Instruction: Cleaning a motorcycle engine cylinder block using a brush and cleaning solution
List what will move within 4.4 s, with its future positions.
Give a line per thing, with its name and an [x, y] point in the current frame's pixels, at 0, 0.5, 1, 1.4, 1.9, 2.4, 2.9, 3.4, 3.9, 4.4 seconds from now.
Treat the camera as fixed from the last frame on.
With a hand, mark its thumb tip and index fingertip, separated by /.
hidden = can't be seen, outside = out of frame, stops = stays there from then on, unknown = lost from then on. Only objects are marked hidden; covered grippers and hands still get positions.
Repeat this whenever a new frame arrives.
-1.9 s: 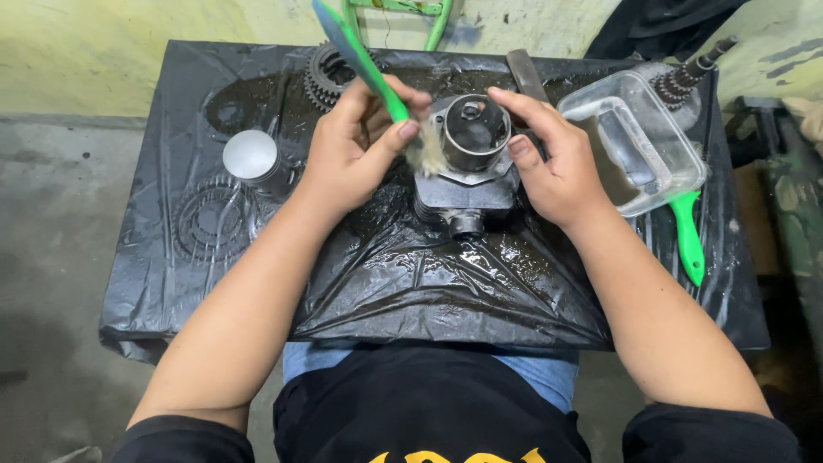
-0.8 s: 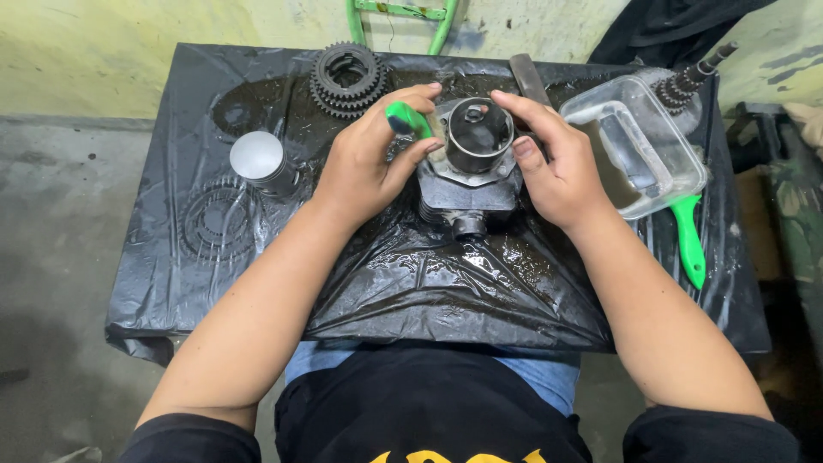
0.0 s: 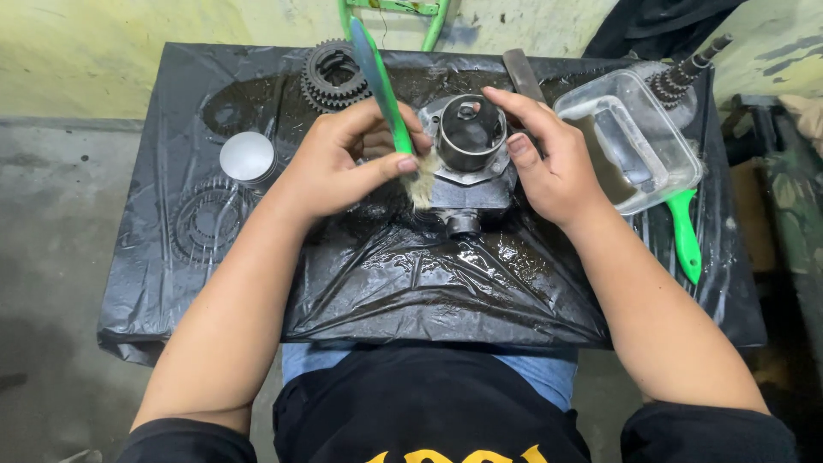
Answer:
green-handled paintbrush with pale bristles: [393, 120] [424, 148] [379, 97] [364, 96] [359, 99] [379, 116] [380, 115] [381, 116] [366, 100] [360, 94]
left hand: [417, 162]/[419, 127] [443, 188]/[448, 147] [406, 125]/[402, 91] [404, 107]/[394, 83] [398, 120]/[388, 110] [414, 148]/[405, 135] [415, 144]/[410, 126] [411, 139]/[404, 129] [399, 127]/[393, 97] [390, 113]/[384, 83]

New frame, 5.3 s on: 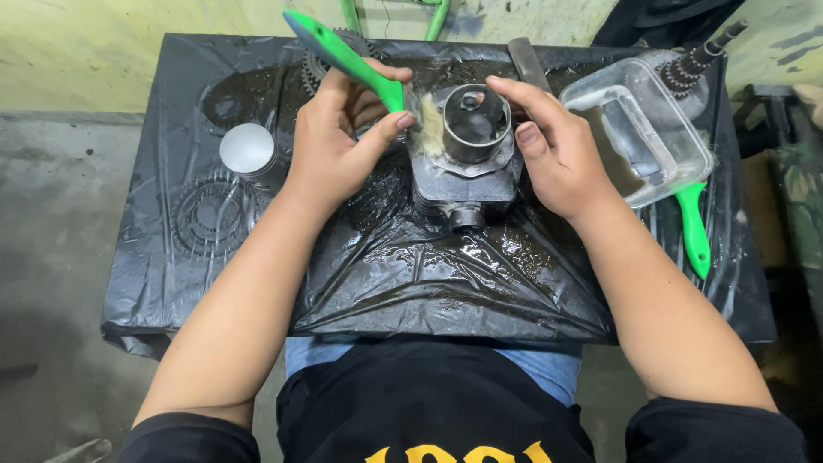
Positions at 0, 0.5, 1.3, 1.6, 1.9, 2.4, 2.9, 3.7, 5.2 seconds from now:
green-handled paintbrush with pale bristles: [379, 85] [376, 97] [364, 87] [374, 120] [432, 204] [517, 195] [539, 159] [563, 151] [535, 168]
left hand: [407, 115]/[393, 78] [413, 115]/[393, 90] [397, 111]/[368, 61] [416, 138]/[400, 101] [460, 196]/[455, 165] [472, 201]/[466, 133] [419, 128]/[438, 104] [405, 108]/[419, 91] [406, 111]/[423, 100]
right hand: [523, 128]/[493, 85] [523, 127]/[494, 85] [520, 131]/[493, 82] [527, 144]/[516, 73] [458, 224]/[475, 161] [504, 220]/[495, 178] [527, 168]/[533, 149] [550, 127]/[544, 146] [495, 160]/[501, 171]

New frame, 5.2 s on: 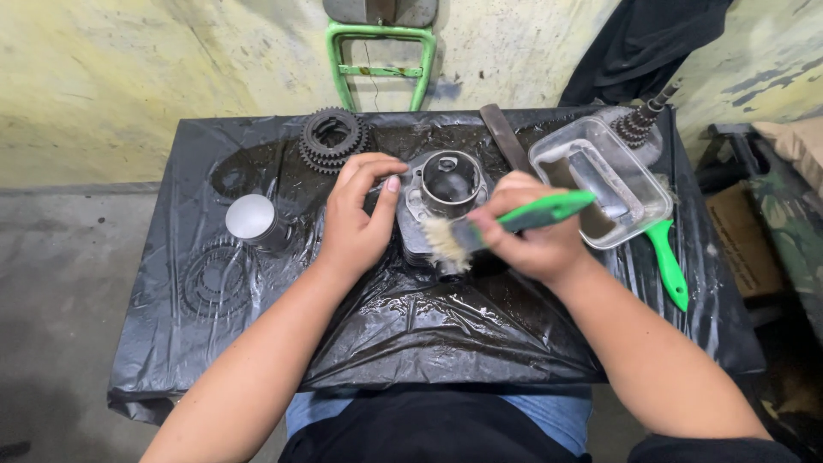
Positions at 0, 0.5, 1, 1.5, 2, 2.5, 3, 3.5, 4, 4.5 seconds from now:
green-handled paintbrush with pale bristles: [505, 223] [500, 232] [504, 234] [522, 221] [546, 205] [532, 217] [513, 235] [508, 234] [520, 220] [564, 184]
left hand: [391, 178]/[405, 168] [394, 180]/[402, 156] [393, 180]/[385, 145] [394, 181]/[387, 148] [397, 182]/[399, 158] [400, 184]/[402, 164] [399, 183]/[404, 167] [391, 180]/[399, 169] [357, 171]/[380, 157] [380, 170]/[378, 157]
right hand: [470, 218]/[477, 226] [461, 231]/[468, 228] [465, 227]/[473, 239] [492, 212]/[498, 224] [526, 182]/[534, 213] [506, 189]/[530, 226] [484, 216]/[494, 234] [477, 221]/[494, 244] [497, 199]/[495, 227] [555, 155]/[559, 204]

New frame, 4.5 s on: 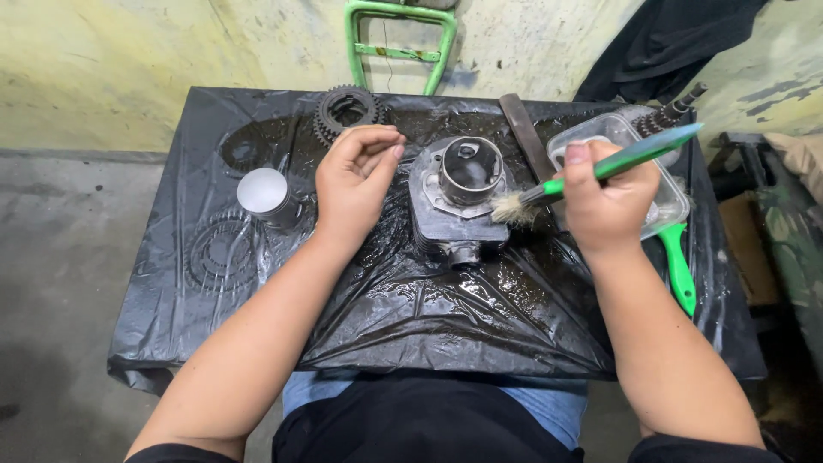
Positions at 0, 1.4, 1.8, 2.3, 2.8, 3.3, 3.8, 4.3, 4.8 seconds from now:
green-handled paintbrush with pale bristles: [585, 176] [633, 143] [625, 144] [627, 142] [630, 144] [636, 140] [650, 136] [637, 139] [636, 139]
left hand: [397, 150]/[396, 136] [379, 118]/[380, 100] [363, 96]/[358, 96] [354, 48]/[359, 59] [371, 80]/[384, 87] [372, 102]/[375, 160] [353, 112]/[370, 89] [374, 111]/[385, 103] [379, 112]/[399, 109]
right hand: [579, 146]/[577, 196] [625, 104]/[638, 139] [616, 115]/[623, 139] [620, 111]/[648, 151] [624, 109]/[648, 150] [634, 104]/[655, 147] [671, 90]/[646, 129] [649, 98]/[634, 132] [647, 99]/[632, 130]

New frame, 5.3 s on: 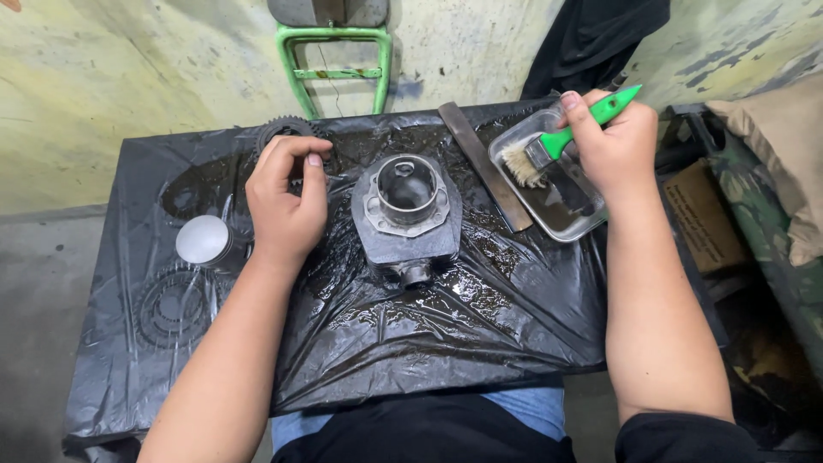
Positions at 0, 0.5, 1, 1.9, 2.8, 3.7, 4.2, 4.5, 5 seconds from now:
green-handled paintbrush with pale bristles: [570, 132] [561, 142] [601, 121] [608, 113] [576, 142] [574, 138] [581, 141] [583, 136] [584, 134]
right hand: [570, 94]/[561, 124] [557, 104]/[554, 131] [634, 66]/[600, 110] [645, 74]/[609, 108] [579, 90]/[567, 136] [582, 92]/[573, 133] [588, 92]/[587, 134] [592, 89]/[589, 132] [592, 85]/[581, 129]

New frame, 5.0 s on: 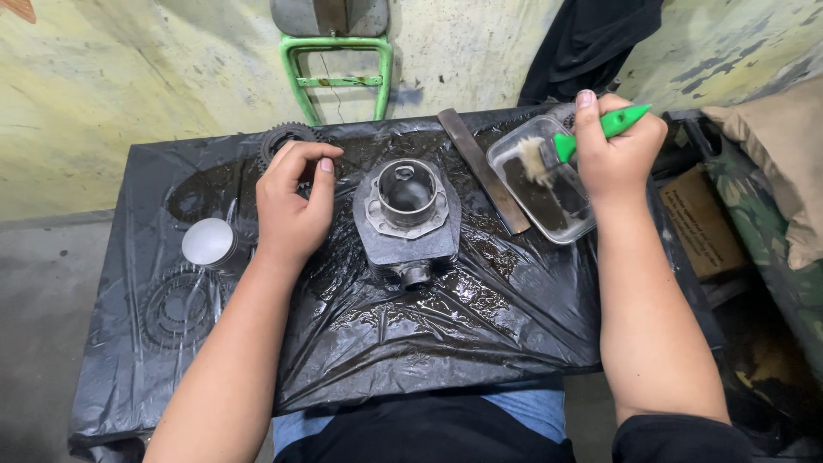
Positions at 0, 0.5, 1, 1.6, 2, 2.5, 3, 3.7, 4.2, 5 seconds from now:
green-handled paintbrush with pale bristles: [580, 139] [575, 140] [576, 141] [579, 152] [577, 139] [576, 137] [574, 141] [598, 99] [601, 77] [613, 119]
right hand: [587, 92]/[577, 133] [584, 94]/[573, 137] [584, 92]/[571, 135] [583, 96]/[571, 144] [589, 89]/[572, 134] [591, 88]/[568, 124] [588, 89]/[572, 129] [633, 77]/[623, 80] [642, 72]/[610, 67] [655, 73]/[626, 107]

